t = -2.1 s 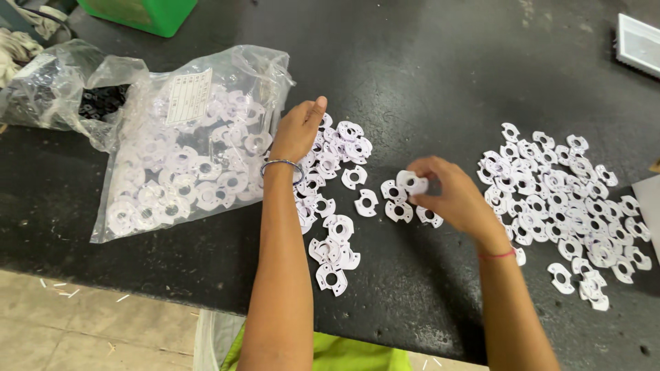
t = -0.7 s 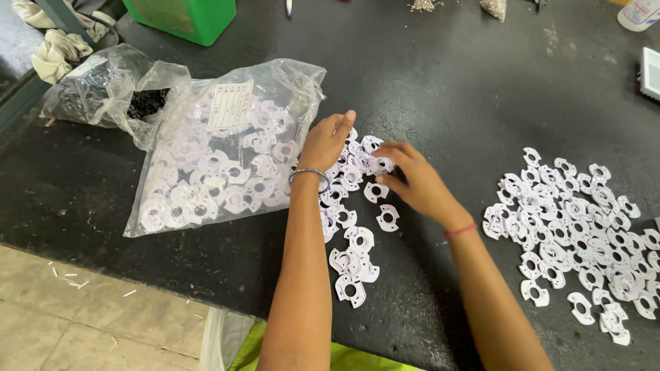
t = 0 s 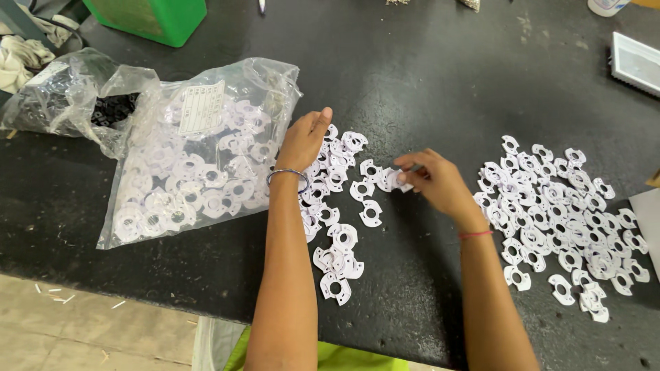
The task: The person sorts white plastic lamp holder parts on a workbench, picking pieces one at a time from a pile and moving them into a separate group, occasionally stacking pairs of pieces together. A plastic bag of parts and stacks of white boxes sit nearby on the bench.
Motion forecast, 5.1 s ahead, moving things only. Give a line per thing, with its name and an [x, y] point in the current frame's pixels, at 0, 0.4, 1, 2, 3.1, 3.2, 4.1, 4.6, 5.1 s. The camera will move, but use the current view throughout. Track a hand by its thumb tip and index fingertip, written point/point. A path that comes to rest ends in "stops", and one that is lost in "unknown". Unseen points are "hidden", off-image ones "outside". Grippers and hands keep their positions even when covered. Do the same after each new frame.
white plastic lamp holder part: [362, 190] [362, 190] [362, 190] [439, 186] hidden hidden hidden hidden hidden
white plastic lamp holder part: [400, 180] [406, 177] [413, 203] hidden hidden hidden hidden hidden hidden
right hand: [407, 175]/[402, 163] [410, 181]/[414, 174] [390, 179]/[385, 166] [446, 187]/[453, 176] [407, 208]/[399, 188] [399, 215]/[386, 196] [373, 235]/[368, 211] [394, 201]/[401, 182] [336, 234]/[330, 218]

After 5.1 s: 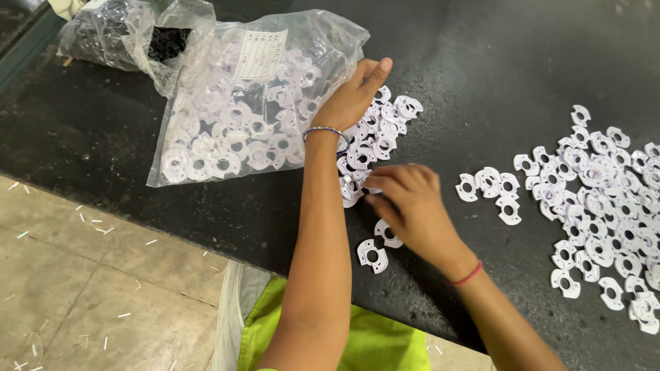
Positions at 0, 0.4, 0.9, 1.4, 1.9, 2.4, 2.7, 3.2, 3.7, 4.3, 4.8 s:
white plastic lamp holder part: [372, 256] [372, 256] [372, 256] [372, 256] [392, 234] hidden hidden hidden hidden hidden hidden
white plastic lamp holder part: [389, 233] [389, 233] [389, 233] [389, 233] [407, 224] hidden hidden hidden hidden hidden hidden
white plastic lamp holder part: hidden [387, 196] [403, 198] [402, 199] hidden hidden hidden hidden hidden hidden hidden
white plastic lamp holder part: hidden hidden hidden hidden hidden hidden hidden hidden [447, 177] [449, 172] [463, 161]
left hand: [385, 64]/[380, 72] [384, 70]/[381, 81] [385, 69]/[380, 82] [385, 69]/[380, 82] [383, 71]/[378, 83] [380, 73]/[370, 84] [378, 75]/[370, 90] [381, 74]/[377, 85] [385, 75]/[380, 85] [386, 74]/[373, 85] [385, 73]/[373, 85]
right hand: [377, 201]/[374, 184] [399, 211]/[389, 199] [427, 204]/[414, 190] [390, 216]/[392, 180] [385, 233]/[392, 194] [414, 192]/[424, 157] [477, 175]/[494, 147] [406, 124]/[407, 94] [465, 186]/[455, 165] [443, 178]/[448, 156] [457, 184]/[458, 165]

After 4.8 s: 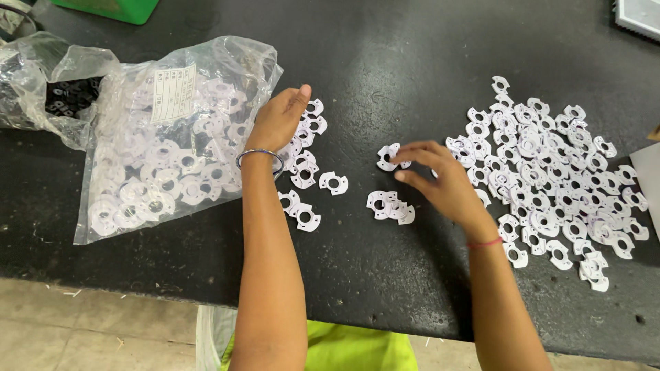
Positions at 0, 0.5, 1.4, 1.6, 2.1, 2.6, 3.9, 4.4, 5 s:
white plastic lamp holder part: [305, 216] [305, 216] [305, 216] [305, 216] [305, 216] [294, 207] hidden hidden hidden
white plastic lamp holder part: hidden hidden [313, 108] [313, 108] [313, 108] [313, 108] [313, 108] [318, 110] [327, 116]
left hand: [307, 86]/[304, 98] [308, 87]/[307, 97] [302, 83]/[306, 97] [303, 83]/[307, 99] [304, 83]/[308, 98] [292, 83]/[295, 91] [319, 131]/[323, 129] [316, 114]/[322, 101] [318, 133]/[316, 112]
right hand: [397, 179]/[394, 161] [361, 223]/[352, 189] [305, 183]/[302, 160] [307, 186]/[306, 158] [323, 192]/[328, 171] [293, 218]/[286, 196] [453, 152]/[468, 140] [486, 209]/[502, 180] [359, 165]/[350, 135]

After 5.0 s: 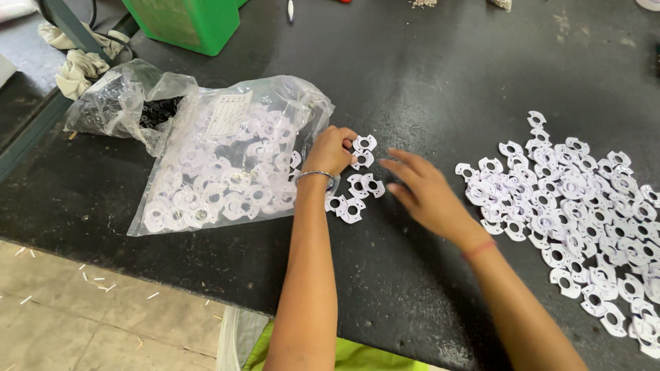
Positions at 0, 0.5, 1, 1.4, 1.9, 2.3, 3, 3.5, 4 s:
white plastic lamp holder part: [364, 143] [392, 146] [406, 148] [406, 148] [406, 148] [406, 148] [406, 148] [403, 145] hidden
white plastic lamp holder part: [362, 159] [381, 155] [389, 154] [389, 154] [389, 154] [389, 154] [389, 154] [385, 151] hidden
white plastic lamp holder part: [373, 185] [394, 173] [401, 170] [407, 172] [407, 172] [407, 172] [407, 172] hidden hidden
white plastic lamp holder part: [358, 185] [358, 185] [358, 185] [358, 186] [358, 185] [378, 170] [383, 171] [378, 171] hidden
white plastic lamp holder part: [352, 210] [352, 210] [352, 210] [352, 210] [352, 210] [380, 195] [385, 192] [380, 191] hidden
left hand: [354, 159]/[354, 139] [363, 153]/[367, 138] [349, 180]/[345, 169] [348, 183]/[346, 171] [345, 168]/[341, 168] [346, 185]/[343, 185] [374, 135]/[377, 134] [302, 220]/[299, 217] [289, 236]/[285, 236]
right hand: [394, 191]/[388, 163] [396, 176]/[391, 152] [403, 172]/[395, 155] [439, 164]/[437, 146] [367, 205]/[367, 184] [388, 191]/[384, 172] [412, 171]/[415, 151] [367, 171]/[383, 138] [422, 155]/[428, 134]

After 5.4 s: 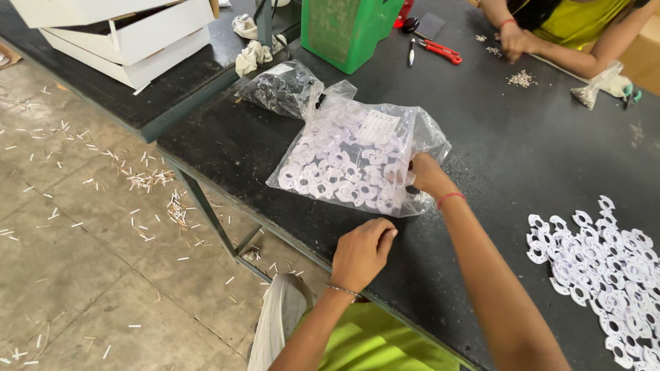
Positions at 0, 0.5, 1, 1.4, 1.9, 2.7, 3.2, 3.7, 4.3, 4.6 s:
handful of white plastic parts: hidden [400, 182] [426, 187] [471, 226] [479, 224] [473, 232] [474, 241] [470, 239] [623, 267] [622, 269]
left hand: [394, 231]/[390, 232] [394, 232]/[389, 233] [393, 231]/[389, 231] [469, 233]/[462, 209] [456, 211]/[454, 204] [456, 219]/[460, 212] [466, 238]/[476, 222] [461, 234]/[460, 211] [456, 218]/[455, 206] [454, 218]/[454, 207]
right hand: [391, 176]/[402, 169] [404, 204]/[395, 180] [422, 194]/[426, 181] [472, 230]/[468, 219] [507, 233]/[495, 220] [499, 236]/[485, 223] [477, 235]/[469, 225] [471, 237]/[462, 229] [615, 256]/[628, 251] [617, 262]/[629, 258]

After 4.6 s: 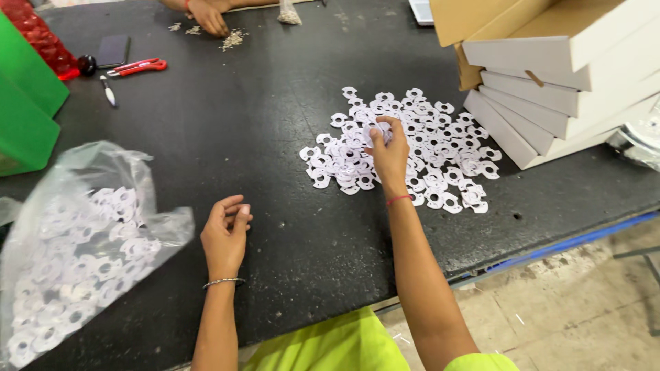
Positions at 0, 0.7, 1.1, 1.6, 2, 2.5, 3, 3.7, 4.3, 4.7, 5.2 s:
clear plastic bag of white parts: [88, 253] [88, 253] [88, 253] [88, 253] [88, 253] [88, 253] [88, 253] [88, 253] [95, 242] [2, 168] [38, 114]
handful of white plastic parts: [381, 133] [279, 208] [275, 204] [274, 202] [278, 207] [280, 205] [369, 132] [344, 149] [339, 146] hidden hidden
left hand: [246, 207]/[241, 198] [271, 212]/[266, 198] [261, 207]/[258, 199] [252, 204]/[253, 196] [266, 206]/[265, 199] [272, 213]/[271, 196] [254, 210]/[249, 197] [263, 206]/[258, 196] [211, 252]/[130, 218] outside outside
right hand: [374, 132]/[378, 122] [282, 209]/[267, 195] [284, 207]/[268, 195] [290, 208]/[268, 193] [284, 200]/[268, 195] [281, 214]/[266, 196] [367, 141]/[369, 117] [336, 155]/[340, 135] [330, 150]/[331, 139] [322, 156]/[320, 145] [324, 156]/[323, 147]

